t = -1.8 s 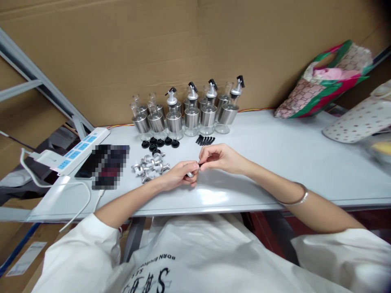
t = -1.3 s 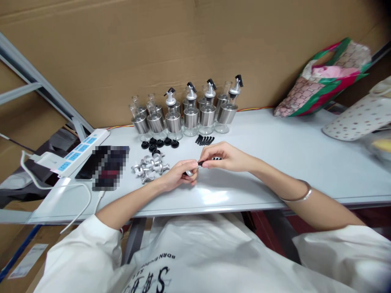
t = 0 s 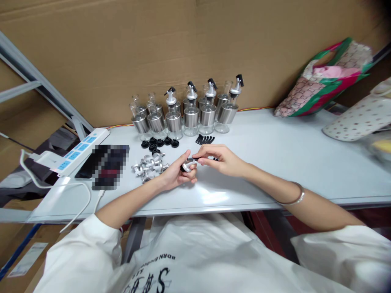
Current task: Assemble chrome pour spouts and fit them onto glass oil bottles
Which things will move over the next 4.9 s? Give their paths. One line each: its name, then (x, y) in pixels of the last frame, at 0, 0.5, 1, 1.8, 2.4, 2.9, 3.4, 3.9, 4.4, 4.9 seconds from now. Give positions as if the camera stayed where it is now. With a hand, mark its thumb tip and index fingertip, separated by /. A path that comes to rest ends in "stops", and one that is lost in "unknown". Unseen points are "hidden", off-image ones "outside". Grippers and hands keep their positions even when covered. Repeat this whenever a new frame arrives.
black spout lever: (195, 159) (195, 160) (197, 160) (195, 164) (195, 164) (197, 166) (197, 166) (198, 167) (199, 169) (198, 161)
left hand: (190, 149)/(190, 170) (194, 154)/(190, 169) (194, 160)/(189, 170) (189, 164)/(193, 172) (191, 167)/(194, 171) (191, 169)/(196, 173) (190, 169)/(196, 173) (195, 171)/(194, 173) (198, 173)/(195, 174) (200, 167)/(194, 162)
right hand: (198, 161)/(194, 160) (198, 162)/(195, 163) (198, 163)/(197, 163) (201, 162)/(198, 158) (201, 160)/(199, 158) (200, 165)/(198, 154) (201, 165)/(195, 149) (203, 169)/(195, 153) (205, 171)/(197, 155) (202, 166)/(201, 157)

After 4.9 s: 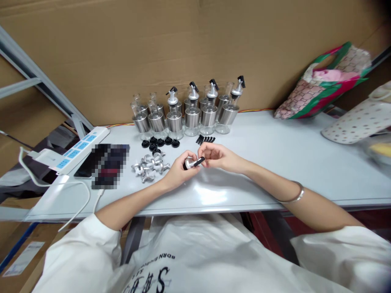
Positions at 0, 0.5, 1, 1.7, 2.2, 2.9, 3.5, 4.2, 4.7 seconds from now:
chrome pour spout with black stopper: (191, 164) (193, 164) (199, 166) (198, 162) (196, 165) (196, 159) (194, 162) (194, 169) (193, 160)
black spout lever: (199, 161) (200, 160) (198, 157) (195, 154) (192, 154) hidden hidden hidden hidden
left hand: (201, 167)/(195, 162) (201, 171)/(195, 160) (208, 179)/(209, 175) (204, 169)/(207, 170) (200, 161)/(207, 161) (201, 162)/(203, 154) (201, 167)/(201, 162) (194, 178)/(197, 174) (196, 165)/(196, 155)
right hand: (202, 166)/(202, 157) (202, 161)/(201, 157) (200, 156)/(200, 154) (199, 157)/(199, 154) (198, 170)/(196, 159) (199, 157)/(192, 157) (198, 161)/(190, 160) (202, 174)/(195, 168) (200, 164)/(200, 162)

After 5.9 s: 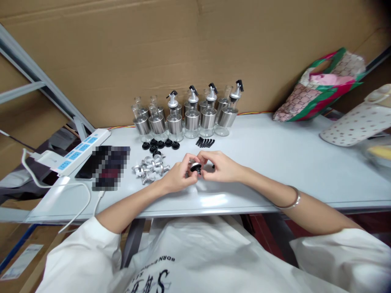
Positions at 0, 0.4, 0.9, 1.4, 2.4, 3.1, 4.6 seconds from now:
chrome pour spout with black stopper: (195, 167) (197, 168) (199, 161) (206, 139) (152, 95) (220, 74) (203, 128)
black spout lever: hidden hidden hidden (201, 138) (148, 89) (240, 40) hidden
glass oil bottle with steel sleeve: (158, 125) (158, 125) (158, 125) (158, 125) (154, 124) (179, 133) (197, 169)
left hand: (195, 175)/(197, 164) (195, 175)/(198, 164) (198, 164)/(192, 163) (195, 164)/(196, 155) (197, 172)/(202, 163) (208, 185)/(208, 169) (204, 192)/(206, 176)
right hand: (204, 172)/(202, 168) (203, 173)/(202, 170) (197, 172)/(194, 160) (207, 145)/(202, 142) (150, 114)/(140, 95) (189, 100)/(232, 26) (196, 144)/(195, 124)

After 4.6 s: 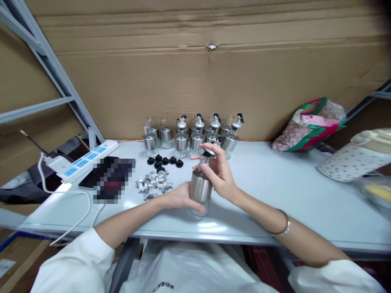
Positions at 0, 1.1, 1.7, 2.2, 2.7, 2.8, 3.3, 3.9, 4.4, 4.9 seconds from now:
chrome pour spout with black stopper: (209, 152) (209, 158) (205, 160) (203, 158) (173, 110) (165, 116) (161, 126) (164, 125) stops
black spout lever: hidden (212, 151) (209, 149) (205, 147) (176, 98) (165, 107) (159, 120) stops
glass oil bottle with steel sleeve: (200, 189) (198, 194) (200, 195) (200, 190) (167, 135) (164, 139) (163, 143) (166, 143) stops
chrome pour spout: hidden hidden hidden hidden hidden hidden hidden (166, 181) (170, 184) (203, 175)
left hand: (206, 214)/(209, 198) (204, 215)/(202, 198) (205, 217)/(208, 201) (209, 214)/(210, 198) (212, 207)/(211, 197) (212, 207)/(211, 198) (211, 204)/(211, 199) (212, 208)/(212, 202) (211, 217)/(213, 211) (207, 188)/(206, 182)
right hand: (201, 165)/(203, 147) (199, 169)/(201, 166) (204, 174)/(210, 165) (202, 165)/(208, 159) (165, 117)/(172, 112) (159, 123)/(166, 121) (159, 131)/(161, 129) (170, 179)/(167, 178) (179, 186)/(174, 185) (204, 166)/(206, 170)

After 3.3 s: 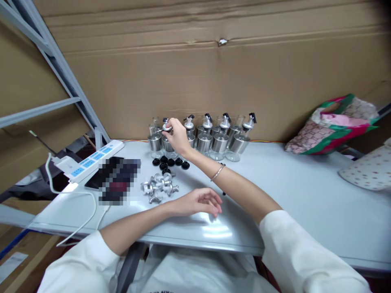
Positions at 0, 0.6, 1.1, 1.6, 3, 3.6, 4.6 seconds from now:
chrome pour spout: hidden (172, 183) (176, 186) (212, 178) (207, 187) (201, 185) (205, 188)
left hand: (222, 210)/(220, 204) (223, 215)/(221, 207) (221, 225)/(223, 217) (216, 193)/(215, 186) (212, 181)/(213, 189) (205, 179)/(207, 187) (211, 183)/(214, 190)
right hand: (165, 131)/(167, 129) (177, 182)/(173, 180) (186, 188)/(181, 188) (213, 169)/(215, 173) (229, 193)/(221, 194) (215, 180)/(206, 181) (213, 182)/(204, 182)

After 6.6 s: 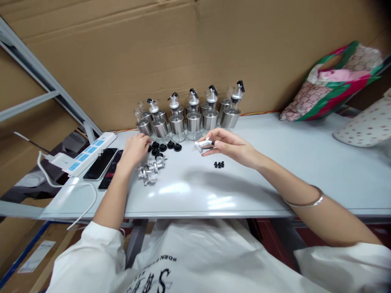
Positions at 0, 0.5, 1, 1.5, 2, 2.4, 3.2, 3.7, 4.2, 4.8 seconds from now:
chrome pour spout: (203, 145) (203, 145) (206, 145) (204, 149) (208, 159) (207, 160) (208, 165) (206, 164) stops
small black spout cap: (213, 143) (213, 143) (217, 142) (219, 149) (222, 157) (221, 160) (223, 167) (220, 168) (219, 162) (216, 165)
black ribbed stopper: (155, 151) (155, 151) (167, 140) (183, 155) (189, 163) (188, 162) (190, 167) stops
left hand: (149, 143)/(150, 145) (151, 149)/(153, 151) (161, 139)/(162, 140) (180, 157)/(184, 161) (186, 165)/(193, 167) (193, 165)/(188, 160) (192, 169)/(192, 165) (195, 170)/(195, 164) stops
right hand: (214, 142)/(208, 141) (213, 142)/(209, 140) (215, 141)/(214, 137) (204, 145)/(214, 149) (198, 160)/(203, 164) (197, 167)/(198, 165) (199, 171)/(202, 164) (197, 180)/(197, 150) (197, 172)/(201, 159) (196, 174)/(202, 162)

